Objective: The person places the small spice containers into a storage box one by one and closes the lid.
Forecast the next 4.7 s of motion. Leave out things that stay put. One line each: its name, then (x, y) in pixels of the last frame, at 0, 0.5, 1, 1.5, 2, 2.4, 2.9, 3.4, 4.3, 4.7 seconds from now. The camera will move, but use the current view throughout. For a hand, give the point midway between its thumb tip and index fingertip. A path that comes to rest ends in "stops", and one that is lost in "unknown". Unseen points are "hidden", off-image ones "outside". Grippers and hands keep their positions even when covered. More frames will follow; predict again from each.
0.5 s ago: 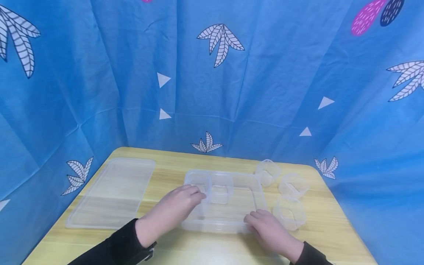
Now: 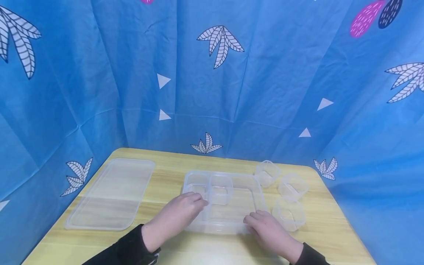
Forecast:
left hand: (198, 207) (198, 213) (198, 220) (198, 220) (196, 220) (198, 220) (197, 211) (189, 197) (179, 189) (179, 190)

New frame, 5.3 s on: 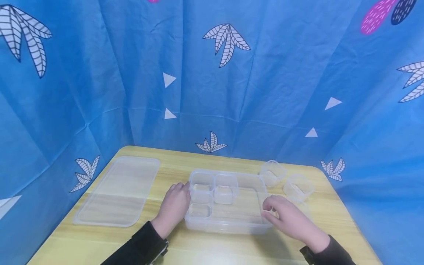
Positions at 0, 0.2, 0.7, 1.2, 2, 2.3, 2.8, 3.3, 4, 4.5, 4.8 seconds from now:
small clear plastic spice container: (296, 211) (296, 211) (296, 211) (292, 216) (291, 217) (292, 215) (294, 204) (288, 195) (270, 188) (259, 189) (255, 190)
right hand: (258, 214) (264, 212) (278, 216) (283, 224) (286, 224) (287, 220) (289, 209) (281, 198) (262, 191) (252, 191) (248, 192)

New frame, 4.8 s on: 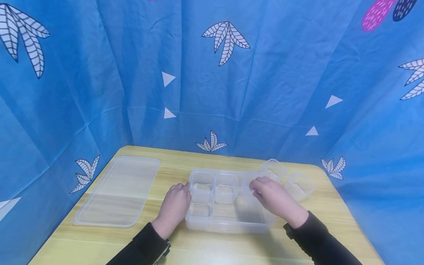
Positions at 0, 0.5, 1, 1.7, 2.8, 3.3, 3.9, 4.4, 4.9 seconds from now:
right hand: (249, 192) (246, 196) (244, 201) (244, 204) (243, 197) (242, 195) (242, 195) (240, 196) (244, 194)

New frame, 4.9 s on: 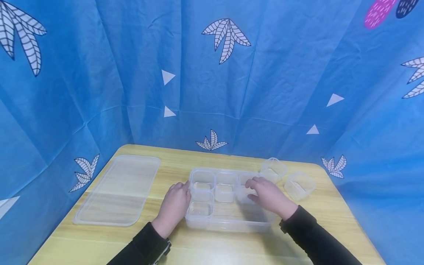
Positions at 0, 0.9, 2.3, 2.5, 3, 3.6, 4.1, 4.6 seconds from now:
right hand: (244, 193) (265, 184) (289, 182) (288, 182) (287, 184) (287, 185) (290, 185) (291, 182)

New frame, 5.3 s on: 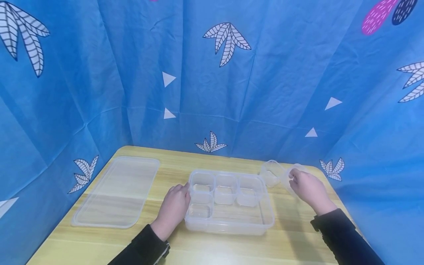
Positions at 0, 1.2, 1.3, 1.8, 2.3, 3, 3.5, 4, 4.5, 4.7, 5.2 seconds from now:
small clear plastic spice container: (298, 179) (274, 182) (272, 183) (262, 188) (250, 192) (240, 197) (235, 201) (230, 203) (228, 206) stops
right hand: (287, 181) (261, 188) (259, 190) (248, 198) (238, 203) (230, 207) (225, 211) (222, 214) (220, 217) stops

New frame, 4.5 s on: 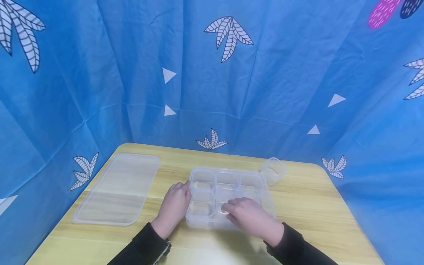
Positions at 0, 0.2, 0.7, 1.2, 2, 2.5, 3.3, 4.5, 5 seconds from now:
right hand: (221, 215) (220, 215) (220, 215) (219, 217) (223, 218) (221, 218) (217, 216) (239, 195) (256, 181)

